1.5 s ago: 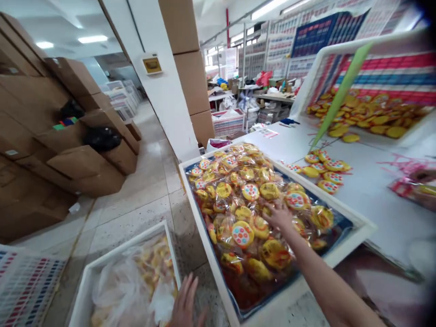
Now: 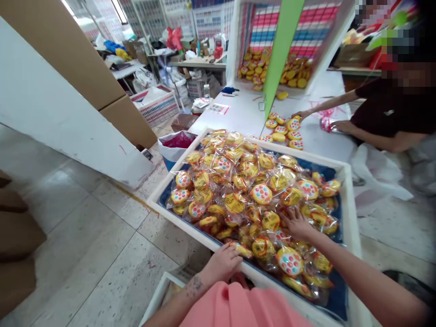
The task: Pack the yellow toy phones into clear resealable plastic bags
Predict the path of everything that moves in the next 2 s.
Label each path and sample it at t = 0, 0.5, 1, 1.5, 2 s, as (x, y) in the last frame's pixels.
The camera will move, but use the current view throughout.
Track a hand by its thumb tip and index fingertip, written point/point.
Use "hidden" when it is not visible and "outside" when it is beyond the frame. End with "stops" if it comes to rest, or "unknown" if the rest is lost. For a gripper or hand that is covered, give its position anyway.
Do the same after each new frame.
pile of bagged yellow toy phones: (253, 202) (261, 201) (236, 182) (236, 183) (234, 188)
left hand: (241, 269)/(243, 263) (201, 181)/(204, 174) (226, 134)/(227, 129) (224, 146)/(223, 142) (214, 174)/(218, 168)
right hand: (283, 227)/(279, 213) (283, 189)/(286, 195) (229, 133)/(233, 133) (227, 149)/(229, 147) (238, 183)/(241, 179)

